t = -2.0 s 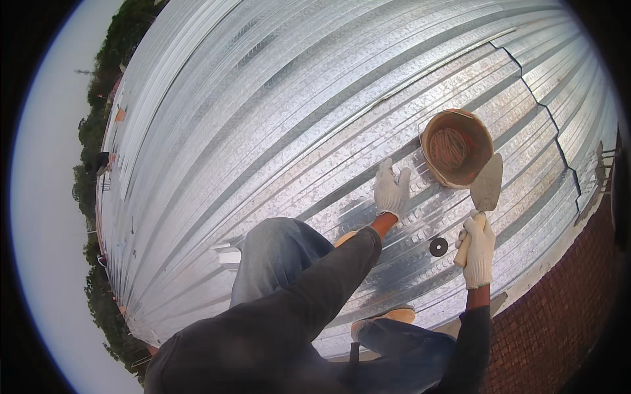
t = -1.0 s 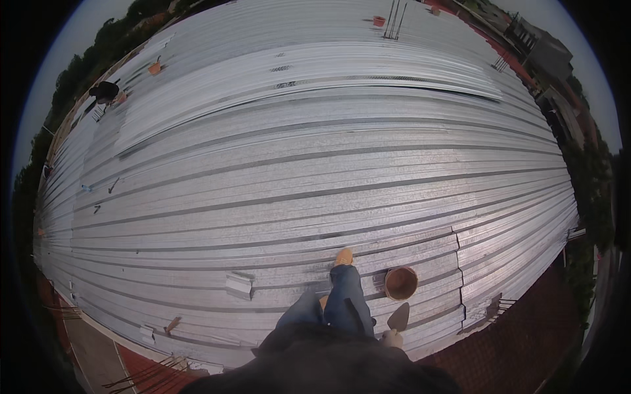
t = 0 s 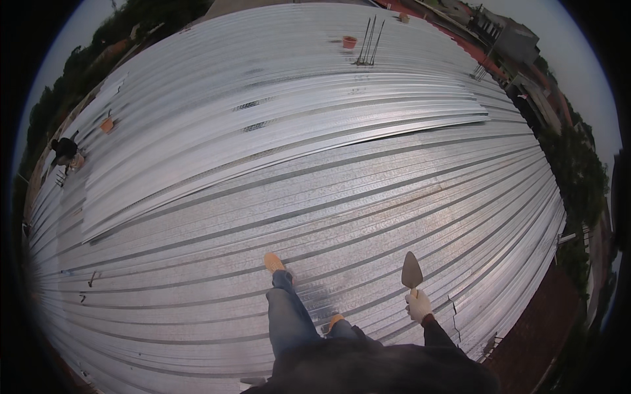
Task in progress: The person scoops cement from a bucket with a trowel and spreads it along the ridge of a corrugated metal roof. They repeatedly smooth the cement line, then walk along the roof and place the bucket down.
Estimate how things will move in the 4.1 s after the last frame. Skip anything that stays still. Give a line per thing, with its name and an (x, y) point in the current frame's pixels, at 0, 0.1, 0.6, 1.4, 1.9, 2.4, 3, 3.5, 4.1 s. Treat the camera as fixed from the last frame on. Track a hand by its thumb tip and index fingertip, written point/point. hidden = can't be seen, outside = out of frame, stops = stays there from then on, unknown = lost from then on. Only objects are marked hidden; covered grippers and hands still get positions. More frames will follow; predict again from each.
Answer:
dark-bladed trowel with wooden handle: (412, 276) (401, 259) (345, 235) (299, 135) (258, 131) (199, 152) (144, 174) (106, 199) (98, 217)
left hand: (269, 356)/(268, 359) (265, 347)/(265, 351) (176, 219)/(178, 222) (238, 258)/(246, 268) (239, 255)/(245, 263) (156, 258)/(164, 268) (147, 267)/(154, 271) (124, 273)/(130, 278) (77, 278)/(82, 282)
right hand: (408, 297)/(410, 298) (397, 280)/(400, 282) (341, 252)/(344, 253) (301, 145)/(305, 146) (261, 139)/(263, 140) (200, 156)/(206, 157) (145, 179)/(150, 178) (107, 199)/(111, 201) (99, 218)/(103, 215)

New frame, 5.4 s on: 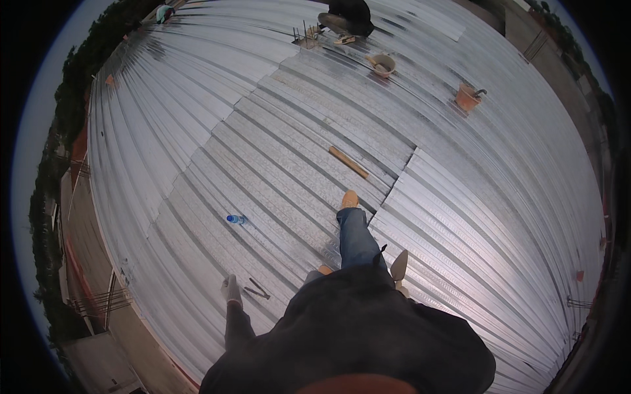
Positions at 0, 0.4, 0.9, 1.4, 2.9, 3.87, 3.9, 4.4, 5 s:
dark-bladed trowel with wooden handle: (398, 270) (393, 212) (427, 124) hidden (436, 115) (477, 144) (482, 147) (512, 168) (529, 177)
pale cement bucket with wire handle: (383, 65) (383, 65) (383, 65) (383, 65) (383, 64) (445, 57) (449, 60) (490, 93) (531, 118)
cement-coated trowel with wooden handle: (377, 65) (377, 65) (377, 65) (377, 65) (380, 64) (447, 59) (450, 62) (496, 90) (534, 120)
left hand: (232, 274)/(234, 275) (283, 217)/(282, 222) (298, 137)/(291, 144) (318, 90)/(308, 99) (369, 65)/(366, 67) (438, 46)/(434, 50) (442, 48)/(438, 52) (489, 84)/(486, 88) (530, 110)/(527, 112)
right hand: (391, 286)/(396, 290) (387, 226)/(388, 233) (420, 134)/(422, 139) (410, 96)/(412, 102) (429, 103)/(428, 108) (471, 132)/(465, 132) (476, 135)/(471, 136) (508, 159)/(504, 158) (531, 175)/(526, 175)

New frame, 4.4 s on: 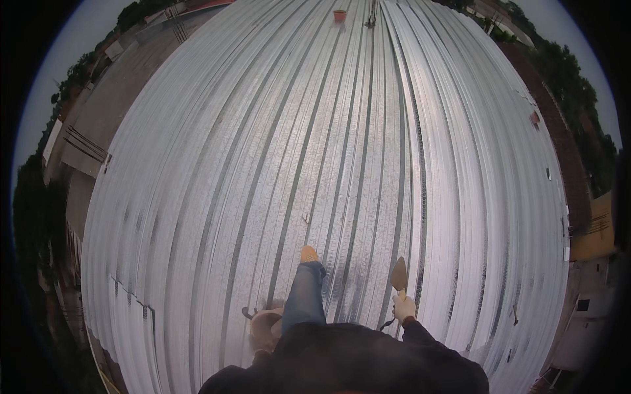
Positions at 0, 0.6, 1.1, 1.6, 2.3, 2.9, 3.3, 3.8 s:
dark-bladed trowel with wooden handle: (399, 279) (377, 223) (380, 72) (360, 84) (345, 18) (342, 23) (346, 18) (335, 6)
pale cement bucket with wire handle: (266, 330) (239, 217) (259, 147) (263, 91) (273, 41) (281, 23) (306, 8) (327, 13)
cement-coated trowel with wooden handle: (260, 330) (242, 215) (254, 142) (267, 90) (275, 42) (279, 21) (304, 7) (326, 10)
left hand: (244, 327)/(249, 326) (219, 216)/(225, 219) (238, 148)/(243, 153) (245, 92)/(248, 97) (262, 39)/(264, 43) (277, 21)/(277, 25) (301, 7)/(301, 9) (323, 11)/(323, 13)
right hand: (395, 296)/(396, 302) (374, 222)/(376, 230) (381, 79)/(387, 85) (357, 84)/(358, 92) (344, 19)/(349, 24) (338, 22)/(338, 26) (342, 17)/(339, 18) (338, 3)/(337, 5)

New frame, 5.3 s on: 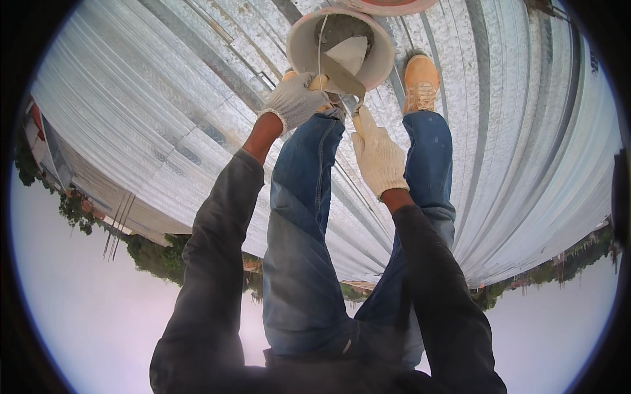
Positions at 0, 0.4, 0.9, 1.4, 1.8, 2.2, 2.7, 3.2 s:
dark-bladed trowel with wooden handle: (348, 86) (349, 82) (351, 83) (371, 78) (333, 73) (377, 83) (384, 81) (387, 81)
cement-coated trowel with wooden handle: (335, 63) (326, 64) (331, 59) (335, 88) (321, 66) (291, 103) (345, 2) outside
left hand: (328, 93)/(316, 87) (321, 95)/(310, 91) (332, 86)/(326, 92) (331, 116)/(324, 115) (330, 93)/(322, 97) (265, 135)/(297, 133) (317, 41)/(312, 53) outside
right hand: (357, 134)/(363, 114) (356, 126)/(363, 108) (348, 134)/(357, 115) (366, 102)/(377, 91) (344, 117)/(355, 110) (373, 113)/(367, 125) (371, 117)/(366, 129) (373, 113)/(381, 111)

